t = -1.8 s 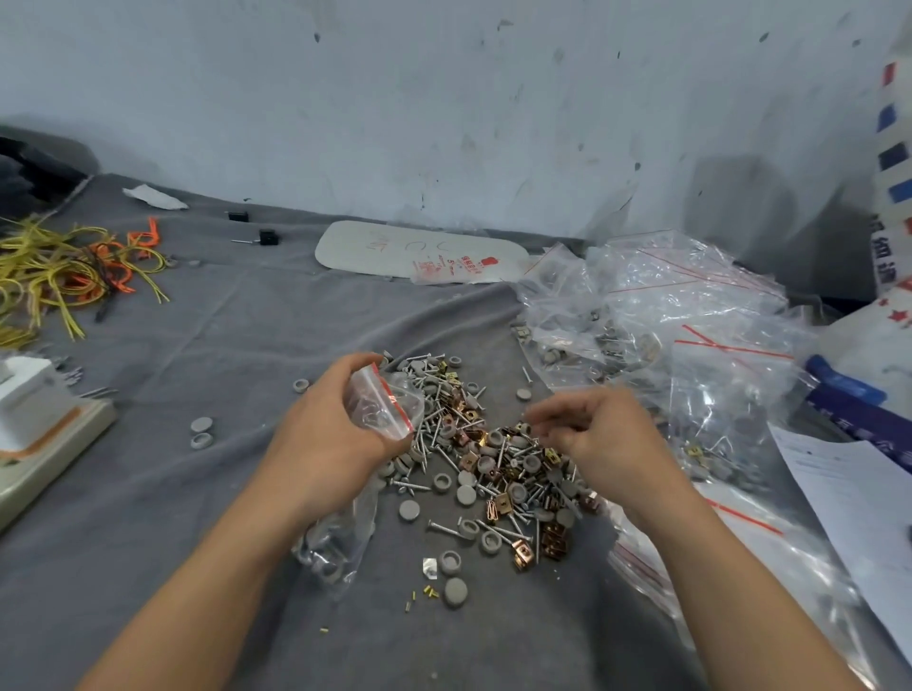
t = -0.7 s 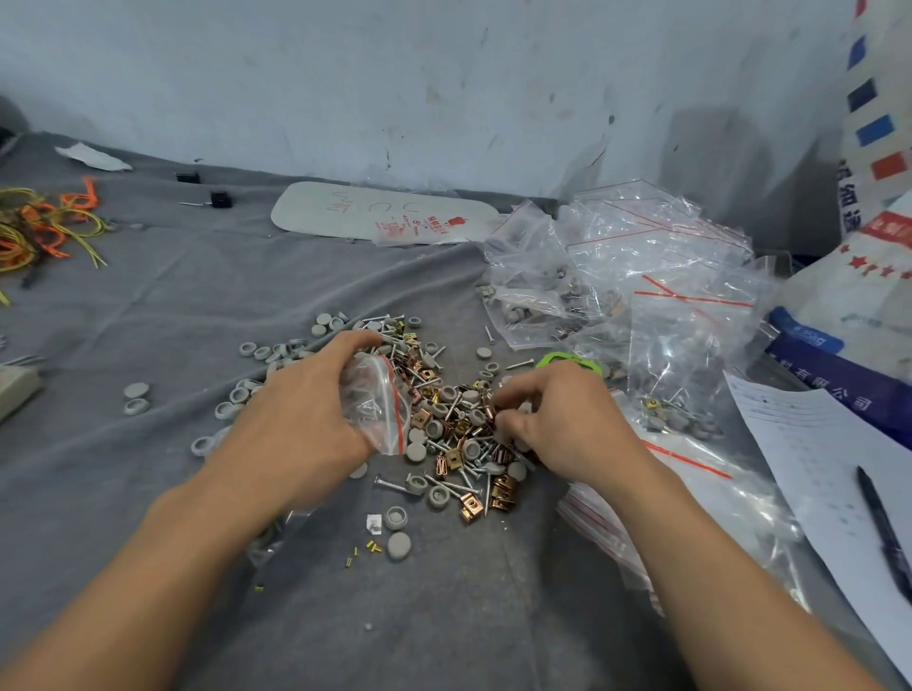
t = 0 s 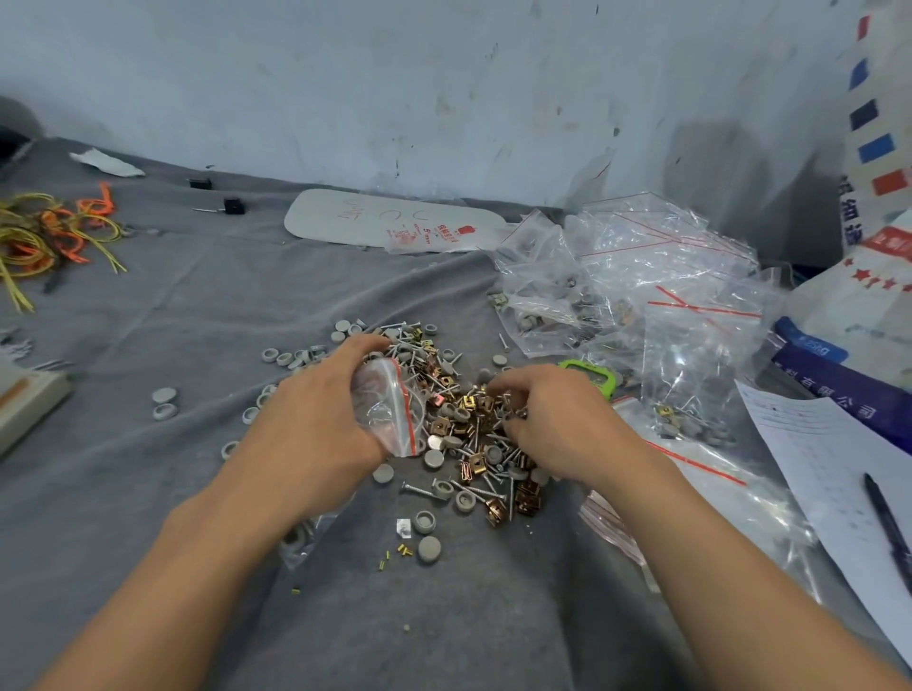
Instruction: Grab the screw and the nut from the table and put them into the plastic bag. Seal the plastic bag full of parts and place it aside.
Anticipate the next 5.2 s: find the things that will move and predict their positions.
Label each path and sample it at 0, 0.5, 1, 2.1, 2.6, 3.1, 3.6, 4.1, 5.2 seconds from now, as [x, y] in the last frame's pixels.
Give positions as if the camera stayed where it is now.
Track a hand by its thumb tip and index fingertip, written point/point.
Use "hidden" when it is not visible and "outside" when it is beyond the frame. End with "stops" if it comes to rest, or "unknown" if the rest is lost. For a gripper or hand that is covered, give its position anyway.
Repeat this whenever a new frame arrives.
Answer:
clear zip bag filled with screws, caps and copper parts: [351, 456] [351, 458] [353, 453] [327, 443] [327, 444] [346, 449] [366, 422] [370, 456] [377, 460]
left hand: [384, 439]/[397, 336] [391, 439]/[402, 333] [383, 436]/[399, 332] [362, 415]/[359, 318] [356, 415]/[350, 317] [398, 422]/[378, 322] [427, 404]/[352, 264] [357, 328]/[350, 319] [366, 366]/[333, 271]
right hand: [508, 420]/[481, 390] [488, 426]/[481, 426] [490, 404]/[451, 386] [462, 368]/[442, 367] [451, 367]/[453, 369] [404, 398]/[389, 376] [403, 365]/[399, 353] [435, 387]/[435, 366] [401, 368]/[411, 346]

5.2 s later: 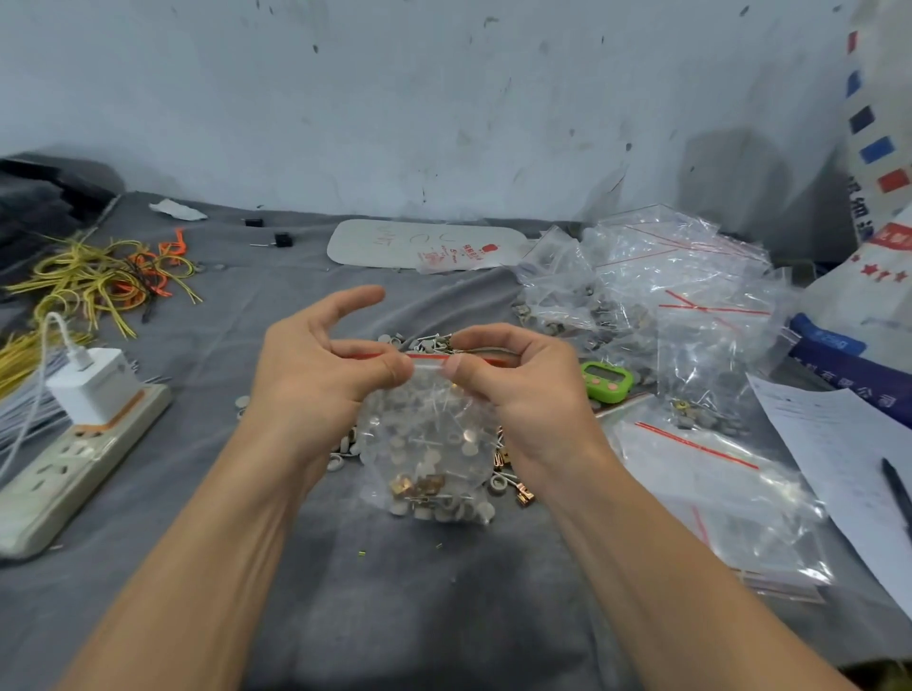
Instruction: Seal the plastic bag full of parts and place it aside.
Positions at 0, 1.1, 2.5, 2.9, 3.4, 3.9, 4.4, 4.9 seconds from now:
clear zip bag filled with screws, caps and copper parts: [425, 442] [430, 438] [430, 440] [433, 429] [423, 399] [500, 330] [691, 323] [717, 388]
left hand: [413, 366]/[385, 292] [404, 370]/[382, 315] [427, 379]/[419, 336] [409, 352]/[404, 329] [375, 307]/[383, 303] [474, 386]/[477, 388] [663, 361]/[651, 360] [718, 508]/[704, 469]
right hand: [441, 368]/[449, 349] [466, 377]/[473, 346] [438, 371]/[443, 349] [453, 363]/[460, 336] [439, 428]/[413, 419] [485, 398]/[485, 392] [696, 346]/[702, 361] [694, 430]/[680, 423]

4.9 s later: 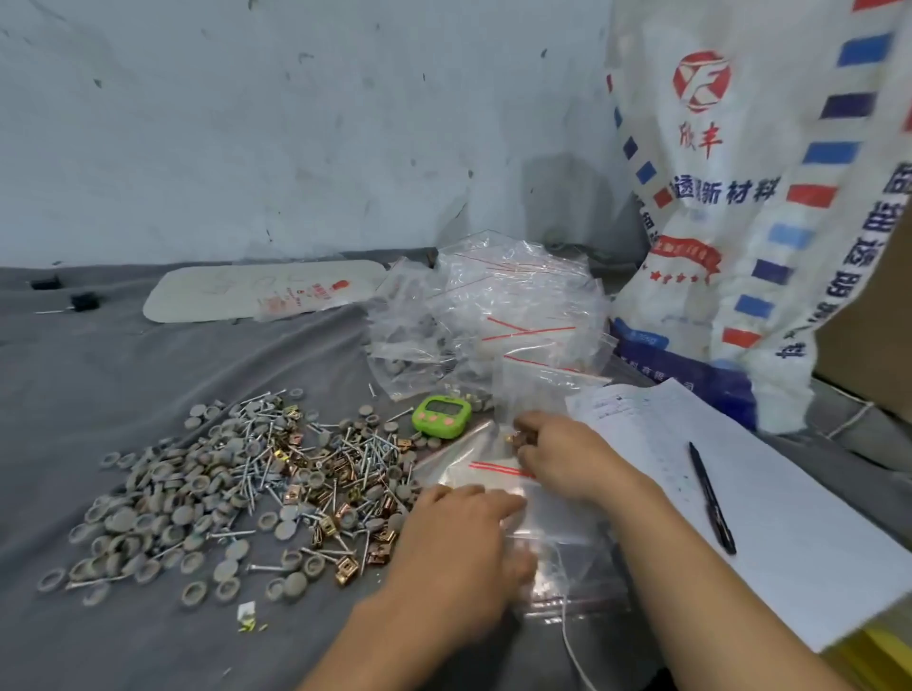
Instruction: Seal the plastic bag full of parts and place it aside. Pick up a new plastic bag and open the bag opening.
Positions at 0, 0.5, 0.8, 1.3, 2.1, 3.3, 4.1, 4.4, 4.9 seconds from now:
clear zip bag filled with screws, caps and copper parts: [544, 406] [540, 381] [540, 381] [540, 381] [532, 386] [534, 399] stops
clear zip bag with red seal: [534, 520] [496, 501] [473, 498] [409, 498] [92, 486] [197, 504] [219, 605] [204, 586] [206, 583]
left hand: [535, 540]/[527, 497] [438, 462]/[462, 450] [435, 517]/[445, 470] [366, 485]/[370, 474] [33, 445]/[45, 449] [181, 477]/[151, 419] [244, 523]/[269, 450] [182, 496]/[194, 400] [232, 491]/[245, 490]
right hand: [526, 453]/[518, 446] [516, 393]/[506, 409] [470, 482]/[478, 403] [437, 459]/[436, 446] [484, 422]/[482, 393] [237, 454]/[242, 470] [256, 496]/[249, 536] [283, 501]/[303, 525] [248, 511]/[214, 520]

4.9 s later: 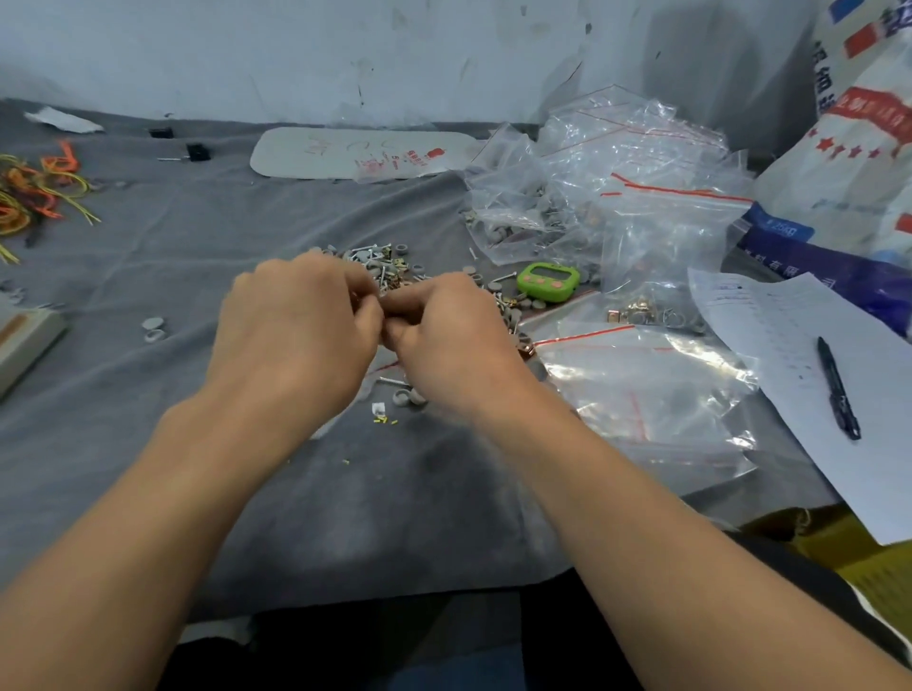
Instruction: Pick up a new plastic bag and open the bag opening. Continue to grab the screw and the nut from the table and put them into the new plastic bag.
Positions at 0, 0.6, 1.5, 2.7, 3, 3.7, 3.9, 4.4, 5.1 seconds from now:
clear zip bag with red seal: [356, 370] [322, 333] [279, 345] [269, 391] [278, 408] [296, 394] [294, 360] [205, 320] [251, 377]
left hand: [375, 297]/[385, 301] [391, 365]/[380, 253] [314, 386]/[320, 278] [357, 403]/[325, 297] [402, 465]/[357, 320] [371, 396]/[358, 306] [358, 390]/[331, 286] [243, 272]/[235, 236] [319, 374]/[297, 244]
right hand: [387, 320]/[358, 323] [343, 315]/[324, 337] [379, 322]/[347, 302] [371, 322]/[396, 355] [403, 399]/[409, 385] [357, 331]/[334, 325] [372, 324]/[352, 324] [394, 394]/[393, 392] [324, 345]/[316, 337]

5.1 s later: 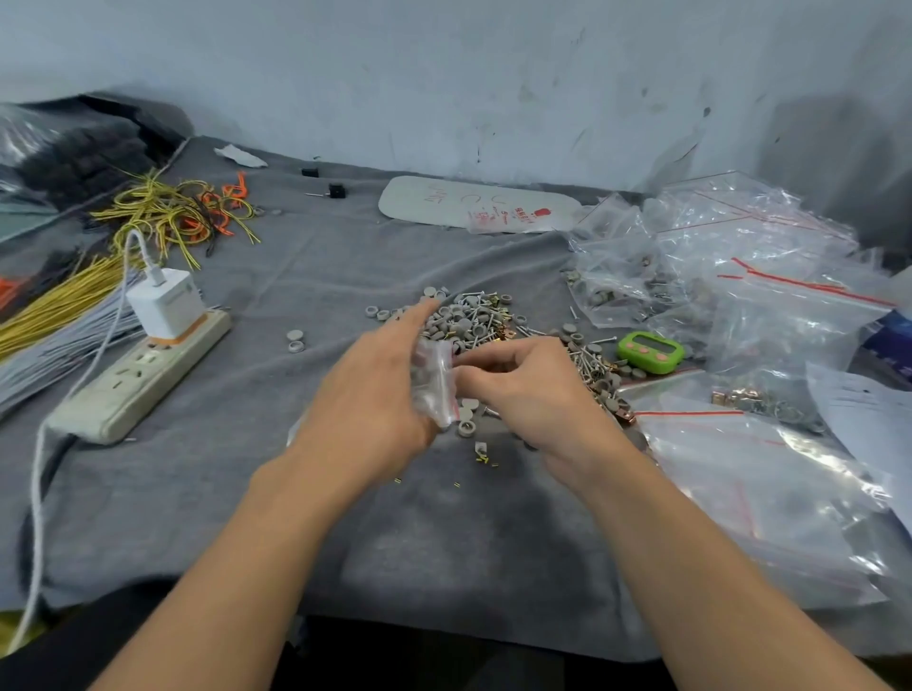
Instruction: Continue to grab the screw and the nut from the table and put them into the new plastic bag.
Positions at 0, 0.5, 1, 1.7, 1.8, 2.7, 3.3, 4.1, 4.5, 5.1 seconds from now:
clear zip bag with red seal: [385, 399] [379, 381] [355, 403] [394, 387] [394, 382] [374, 404] [385, 382] [346, 343] [381, 373] [368, 341]
left hand: [439, 406]/[444, 290] [416, 401]/[406, 307] [412, 404]/[389, 303] [419, 392]/[436, 326] [415, 386]/[425, 322] [427, 397]/[438, 332] [429, 387]/[432, 339] [387, 331]/[396, 303] [425, 365]/[428, 312] [409, 344]/[407, 307]
right hand: [449, 381]/[442, 373] [467, 381]/[458, 380] [460, 402]/[456, 395] [466, 362]/[455, 346] [478, 371]/[462, 361] [438, 382]/[438, 368] [466, 369]/[445, 354] [447, 415]/[436, 417] [438, 323]/[439, 312] [475, 400]/[468, 401]

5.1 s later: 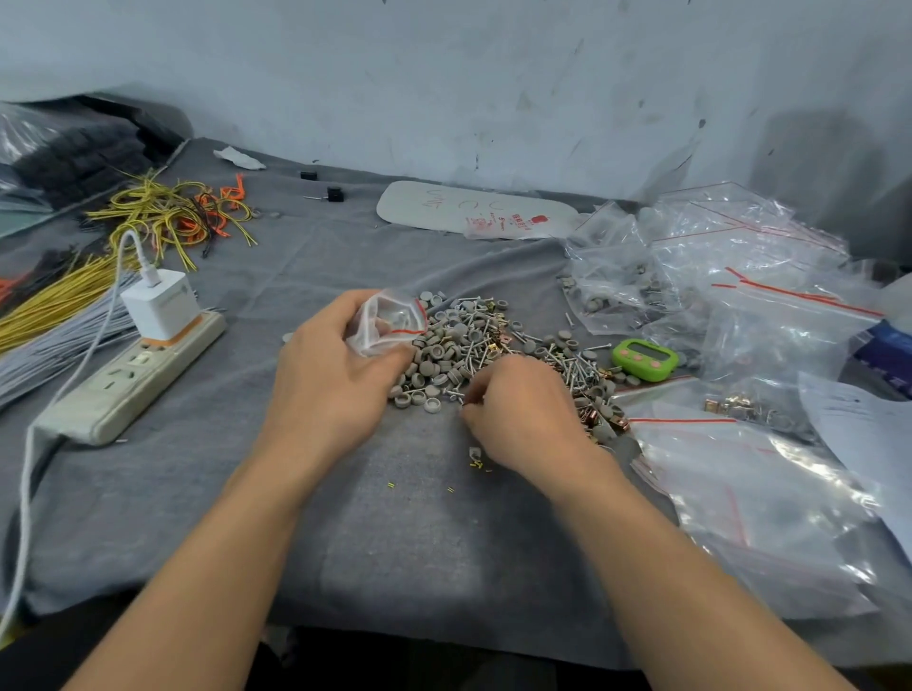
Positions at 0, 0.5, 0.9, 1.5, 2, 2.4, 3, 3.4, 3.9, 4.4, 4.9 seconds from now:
clear zip bag with red seal: [363, 345] [394, 366] [383, 343] [411, 342] [424, 315] [417, 329] [413, 337] [352, 397] [353, 421] [380, 418] [390, 390]
left hand: [404, 348]/[403, 311] [432, 369]/[424, 315] [427, 340]/[437, 313] [400, 326]/[426, 343] [393, 361]/[408, 332] [389, 359]/[405, 328] [390, 321]/[401, 312] [360, 386]/[383, 319] [461, 449]/[419, 316] [464, 457]/[454, 309] [450, 405]/[418, 271]
right hand: [470, 405]/[463, 406] [443, 336]/[440, 332] [472, 346]/[462, 326] [442, 371]/[421, 378] [457, 413]/[431, 364] [462, 391]/[433, 364] [466, 395]/[436, 376] [506, 391]/[497, 397] [491, 378]/[489, 388] [459, 363]/[461, 371] [523, 386]/[525, 395]

